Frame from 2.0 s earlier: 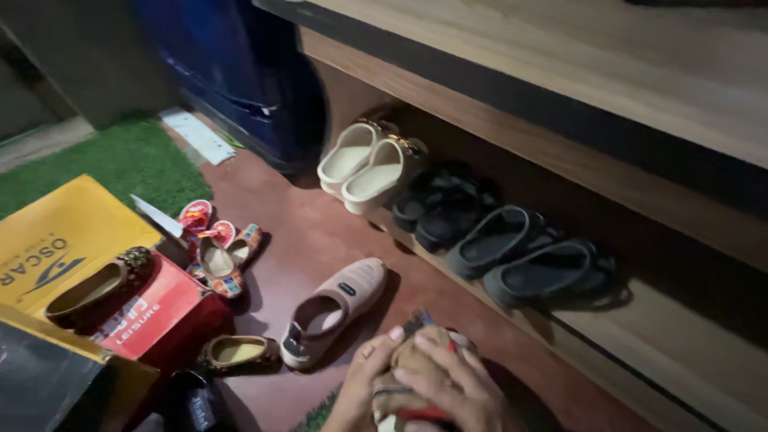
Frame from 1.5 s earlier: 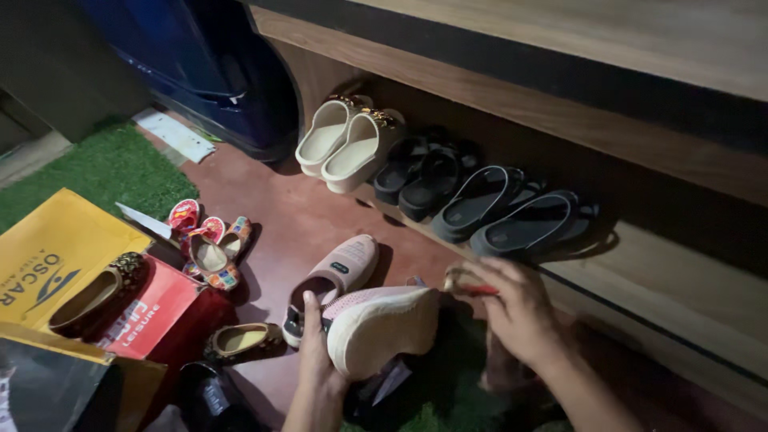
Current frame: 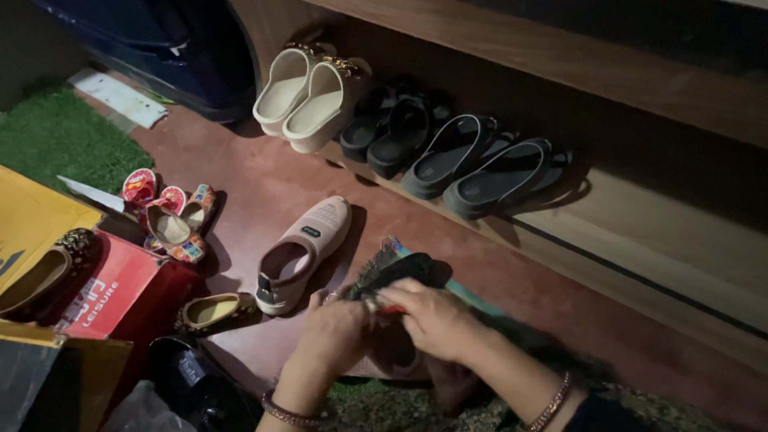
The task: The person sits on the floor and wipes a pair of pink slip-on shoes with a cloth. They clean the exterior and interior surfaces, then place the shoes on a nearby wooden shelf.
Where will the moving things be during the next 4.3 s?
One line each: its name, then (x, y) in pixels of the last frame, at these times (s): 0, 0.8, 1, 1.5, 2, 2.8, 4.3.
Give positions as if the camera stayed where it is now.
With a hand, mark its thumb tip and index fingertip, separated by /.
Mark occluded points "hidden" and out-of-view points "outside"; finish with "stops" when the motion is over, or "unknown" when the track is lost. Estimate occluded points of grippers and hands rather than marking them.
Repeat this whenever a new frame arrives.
pink slip-on shoe: (390, 348) (377, 318) (374, 297) (384, 340) (389, 340) (364, 396) (364, 396)
tan cloth with red stripe: (390, 308) (390, 304) (398, 302) (429, 280) (427, 282) (416, 300) (412, 291)
left hand: (373, 335)/(370, 325) (366, 312)/(365, 301) (404, 332)/(396, 311) (425, 380)/(420, 374) (450, 354)/(424, 341) (423, 306)/(405, 300) (396, 327)/(407, 311)
right hand: (413, 316)/(380, 295) (420, 306)/(392, 286) (423, 309)/(392, 293) (450, 284)/(426, 262) (448, 287)/(425, 265) (442, 303)/(413, 285) (433, 292)/(406, 274)

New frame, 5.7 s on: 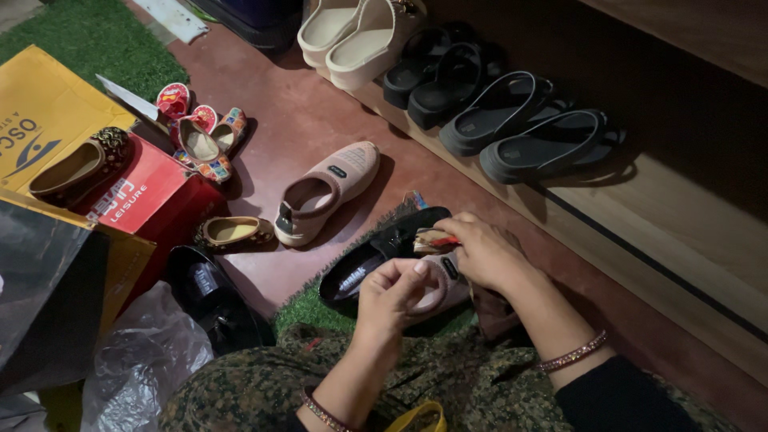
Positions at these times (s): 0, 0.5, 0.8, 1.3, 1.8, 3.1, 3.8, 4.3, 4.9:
pink slip-on shoe: (438, 288) (438, 288) (438, 288) (432, 298) (501, 248) (477, 290) (470, 297) stops
tan cloth with red stripe: (439, 242) (450, 234) (453, 233) (455, 232) (415, 230) (491, 227) (489, 231) (503, 243) (503, 243)
left hand: (421, 262)/(429, 268) (350, 225)/(354, 239) (428, 272)/(434, 290) (456, 284)/(449, 281) (414, 265)/(428, 255) (466, 246)/(475, 252) (407, 218)/(409, 206) (411, 217)/(412, 204) (406, 211)/(405, 199)
right hand: (463, 246)/(439, 225) (472, 243)/(449, 216) (474, 240)/(452, 214) (479, 239)/(455, 215) (428, 254)/(404, 223) (503, 233)/(483, 212) (457, 245)/(451, 210) (534, 172)/(593, 152) (532, 171)/(587, 155)

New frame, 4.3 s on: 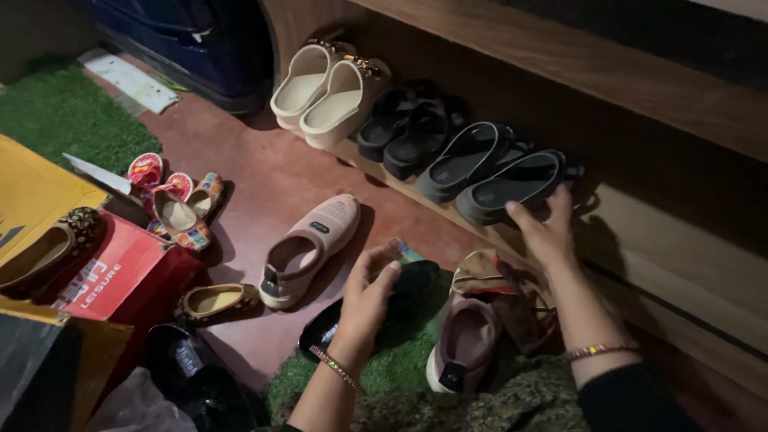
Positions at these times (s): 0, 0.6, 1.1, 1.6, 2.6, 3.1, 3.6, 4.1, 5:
pink slip-on shoe: (466, 342) (466, 342) (466, 342) (466, 342) (466, 342) (477, 318) (475, 287) (567, 301) (609, 217)
tan cloth with red stripe: (490, 283) (490, 283) (490, 283) (490, 283) (480, 270) (466, 295) (452, 338) (553, 368) (501, 235)
left hand: (396, 265)/(395, 250) (390, 258)/(389, 245) (393, 256)/(392, 243) (393, 259)/(393, 248) (418, 322)/(408, 289) (436, 356)/(445, 338) (462, 329)/(457, 315) (426, 296)/(417, 256) (371, 265)/(354, 237)
right hand: (510, 206)/(561, 182) (508, 204)/(556, 183) (502, 203)/(549, 180) (502, 203)/(551, 179) (485, 317)/(491, 264) (490, 320)/(493, 290) (468, 364)/(469, 312) (573, 369)/(569, 341) (541, 279)/(540, 202)

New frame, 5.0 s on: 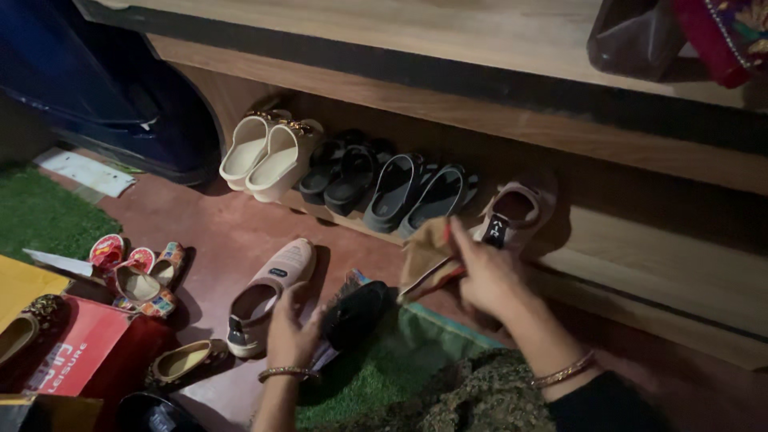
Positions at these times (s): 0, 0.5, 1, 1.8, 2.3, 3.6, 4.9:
pink slip-on shoe: (269, 294) (269, 294) (272, 292) (354, 343) (354, 355) (349, 295) (383, 347)
tan cloth with red stripe: (432, 258) (395, 305) (399, 320) (333, 332) (392, 277) (372, 322) (428, 299)
left hand: (323, 305)/(306, 283) (266, 348)/(225, 315) (276, 318)/(259, 309) (319, 330)/(342, 329) (330, 320)/(356, 333) (359, 339)/(359, 334) (396, 354)/(396, 351)
right hand: (470, 290)/(459, 224) (429, 307)/(410, 272) (426, 315)/(423, 302) (357, 378)/(360, 314) (418, 296)/(402, 268) (386, 351)/(383, 313) (445, 312)/(441, 294)

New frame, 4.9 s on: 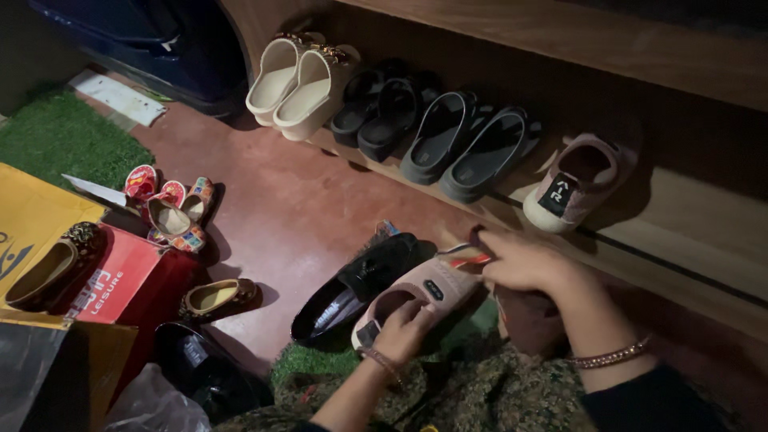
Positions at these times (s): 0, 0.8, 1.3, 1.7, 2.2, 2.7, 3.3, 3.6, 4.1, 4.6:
pink slip-on shoe: (416, 300) (411, 278) (371, 296) (363, 288) (359, 296) (390, 274) (383, 307) (404, 331) (386, 317) (398, 326)
tan cloth with red stripe: (470, 254) (430, 204) (415, 218) (370, 252) (396, 230) (453, 210) (407, 300) (459, 209) (404, 310) (432, 240)
left hand: (429, 308)/(427, 304) (399, 269)/(399, 285) (380, 257)/(403, 281) (355, 259)/(399, 245) (350, 250)/(398, 263) (379, 270)/(381, 293) (383, 266)/(385, 284) (397, 272)/(397, 308) (357, 252)/(380, 270) (372, 258)/(401, 282)
right hand: (486, 269)/(482, 250) (449, 243)/(460, 212) (453, 248)/(454, 221) (422, 288)/(399, 251) (445, 272)/(420, 230) (481, 232)/(476, 178) (444, 307)/(423, 261) (480, 220)/(484, 173) (426, 343)/(407, 296) (457, 259)/(458, 211)

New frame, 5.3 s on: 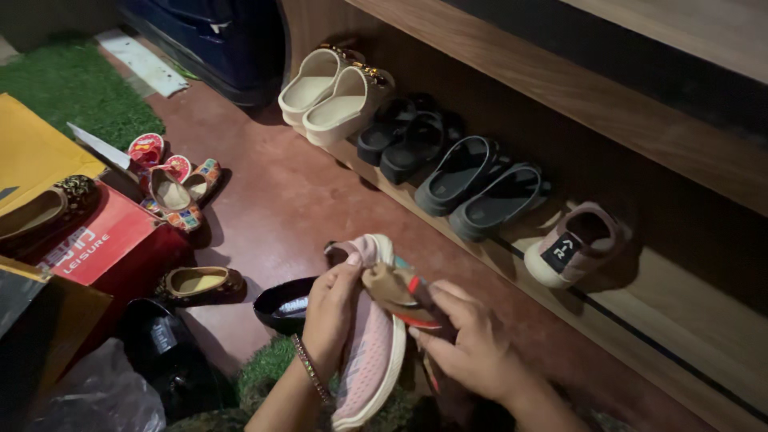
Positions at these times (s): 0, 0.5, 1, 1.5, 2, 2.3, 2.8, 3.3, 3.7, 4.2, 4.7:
pink slip-on shoe: (370, 332) (388, 304) (361, 271) (349, 298) (344, 307) (345, 303) (342, 279) (339, 287) (394, 295) (384, 300) (409, 315)
tan cloth with red stripe: (406, 300) (430, 255) (445, 245) (375, 295) (414, 260) (390, 281) (453, 250) (394, 302) (430, 282) (399, 347) (474, 253)
left hand: (353, 253)/(376, 270) (379, 278)/(375, 275) (340, 267)/(356, 259) (350, 274)/(373, 274) (366, 285)/(387, 310) (373, 292)/(394, 302) (373, 293)/(369, 316) (323, 264)/(334, 265) (383, 291)/(380, 311) (370, 277)/(381, 289) (401, 315)/(394, 297)
right hand: (418, 335)/(422, 295) (447, 293)/(451, 252) (461, 293)/(470, 252) (387, 331)/(392, 290) (424, 294)/(434, 269) (414, 321)/(416, 279) (456, 275)/(469, 261) (405, 327)/(408, 284) (448, 287)/(462, 254) (432, 361)/(425, 330) (474, 256)/(477, 229)

